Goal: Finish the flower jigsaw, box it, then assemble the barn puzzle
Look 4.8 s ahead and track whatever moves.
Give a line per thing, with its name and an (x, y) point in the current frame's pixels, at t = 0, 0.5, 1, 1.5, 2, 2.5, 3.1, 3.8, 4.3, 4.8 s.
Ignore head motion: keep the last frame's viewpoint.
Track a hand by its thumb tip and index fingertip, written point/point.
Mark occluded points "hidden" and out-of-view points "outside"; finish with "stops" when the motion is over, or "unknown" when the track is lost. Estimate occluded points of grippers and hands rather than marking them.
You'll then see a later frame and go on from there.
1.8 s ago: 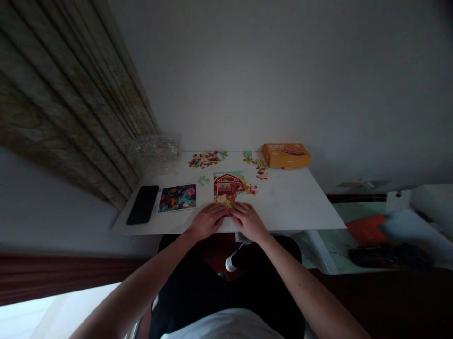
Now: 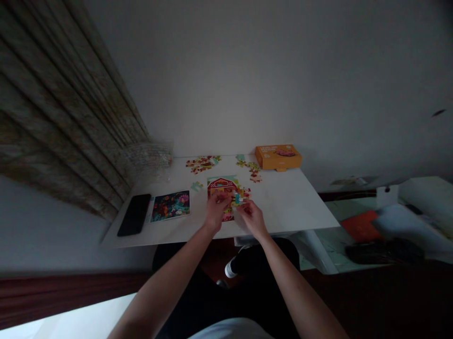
left hand: (231, 198)/(226, 197) (229, 213)/(231, 209) (230, 217)/(231, 208) (230, 217)/(233, 206) (230, 217)/(233, 206) (214, 197)/(217, 191) (204, 170)/(204, 164) (201, 162)/(197, 159) (200, 176)/(199, 171) (224, 190)/(227, 185)
right hand: (237, 207)/(239, 204) (243, 204)/(245, 201) (240, 202)/(238, 200) (240, 202)/(238, 198) (236, 210)/(229, 204) (235, 209)/(230, 204) (256, 189)/(258, 186) (256, 188)/(259, 185) (256, 181)/(255, 175) (256, 180)/(259, 172)

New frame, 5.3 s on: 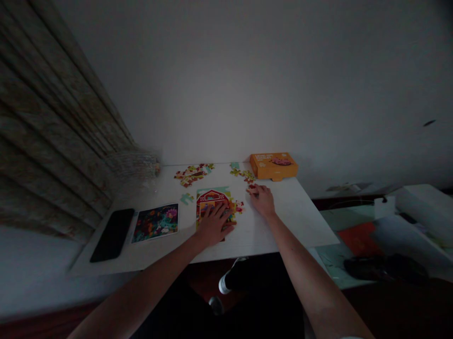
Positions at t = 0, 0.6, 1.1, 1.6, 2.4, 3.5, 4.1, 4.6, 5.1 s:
dark red and cream puzzle piece: hidden hidden hidden hidden hidden (246, 212) (246, 206) (244, 206) (239, 207)
left hand: (232, 227)/(234, 211) (215, 204)/(216, 195) unknown
right hand: (252, 193)/(253, 185) (254, 192)/(252, 187) (253, 192)/(252, 188) (252, 191)/(252, 188) (250, 191)/(252, 188) (249, 214)/(249, 208) (248, 206)/(250, 201) (246, 206)/(249, 204) (243, 214)/(237, 210)

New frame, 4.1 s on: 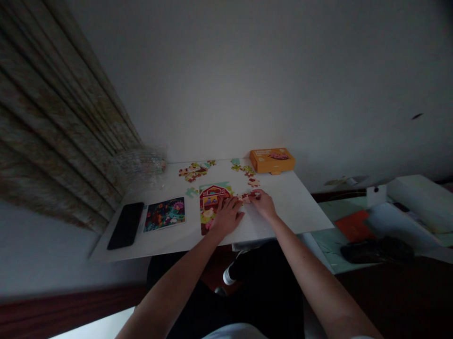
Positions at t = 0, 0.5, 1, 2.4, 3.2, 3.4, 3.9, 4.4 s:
yellow-green foliage puzzle piece: (247, 169) (247, 169) (247, 169) (247, 169) (247, 169) (248, 167) (249, 170) (250, 191)
left hand: (242, 213)/(243, 203) (242, 213)/(244, 203) (239, 212)/(242, 202) (193, 182)/(190, 175) (239, 177)/(242, 170) (245, 173)/(248, 166) (245, 175)/(246, 168) (243, 197)/(247, 193)
right hand: (249, 197)/(250, 193) (247, 197)/(250, 195) (244, 204)/(239, 201) (240, 202)/(240, 199) (246, 194)/(250, 187) (246, 193)/(249, 187) (247, 193)/(250, 187) (252, 194)/(250, 184)

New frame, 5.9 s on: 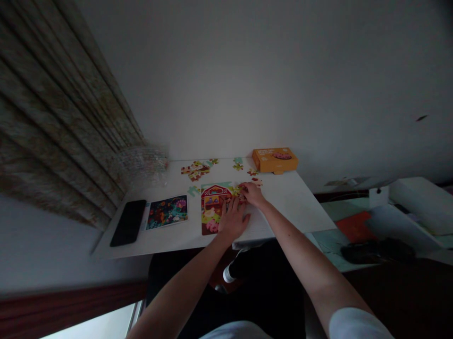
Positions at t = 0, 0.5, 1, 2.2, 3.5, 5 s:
cream puzzle piece with red tips: (256, 182) (256, 182) (256, 182) (256, 182) (263, 207) (254, 207)
left hand: (249, 214)/(245, 203) (249, 214)/(244, 202) (243, 211)/(242, 200) (233, 201)/(236, 195) (234, 206)/(241, 200) (247, 215)/(247, 204)
right hand: (241, 191)/(238, 187) (242, 192)/(240, 191) (245, 201)/(241, 197) (255, 187)/(256, 174) (265, 206)/(268, 206) (256, 210)/(259, 203)

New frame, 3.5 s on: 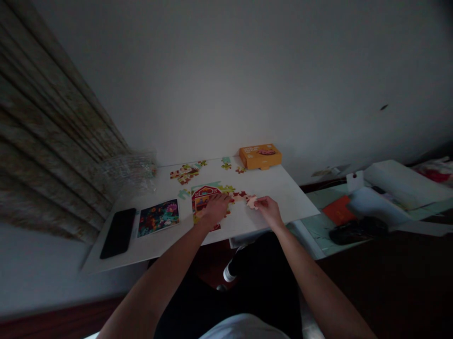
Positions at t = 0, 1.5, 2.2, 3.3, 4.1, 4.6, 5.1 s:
cream puzzle piece with red tips: (252, 202) (244, 203) (243, 203) (245, 203) (251, 189) (255, 182) (256, 182)
cream and red puzzle piece: (174, 174) (174, 174) (174, 174) (174, 174) (174, 174) (176, 175) (184, 172)
left hand: (224, 204)/(231, 198) (237, 211)/(237, 201) (237, 211)/(238, 202) (238, 203)/(242, 199) (180, 191)/(179, 182) (181, 177)/(178, 172) (186, 179)/(182, 169)
right hand: (253, 200)/(257, 200) (246, 206)/(248, 199) stops

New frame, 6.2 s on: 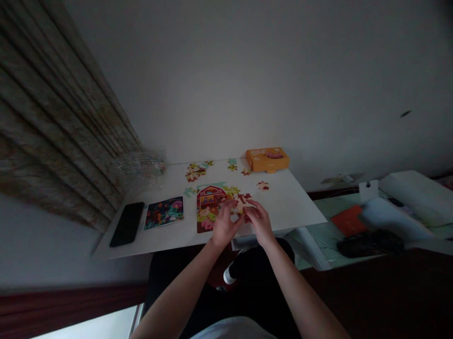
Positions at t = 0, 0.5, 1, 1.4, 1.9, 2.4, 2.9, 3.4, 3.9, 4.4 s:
cream and red puzzle piece: (241, 207) (263, 205) (263, 205) (263, 204) (263, 204) (263, 204) (263, 204) (263, 204) hidden hidden
pale green puzzle piece: (190, 192) (190, 192) (190, 192) (190, 192) (190, 192) (190, 192) (201, 194) (235, 212) (235, 182) (231, 182)
left hand: (241, 213)/(237, 203) (222, 213)/(223, 200) (219, 214)/(218, 202) (219, 214)/(218, 203) (192, 201)/(191, 192) (190, 196)/(188, 187) (200, 201)/(198, 191) (228, 219)/(232, 206) (233, 200)/(233, 193) (233, 200)/(232, 194)
right hand: (245, 207)/(245, 203) (264, 203)/(263, 200) (264, 202)/(262, 201) (268, 204)/(265, 196) (261, 210)/(263, 200) (261, 207)/(264, 200) (258, 200)/(260, 198) (234, 212)/(234, 207) (236, 183)/(234, 179) (231, 183)/(228, 181)

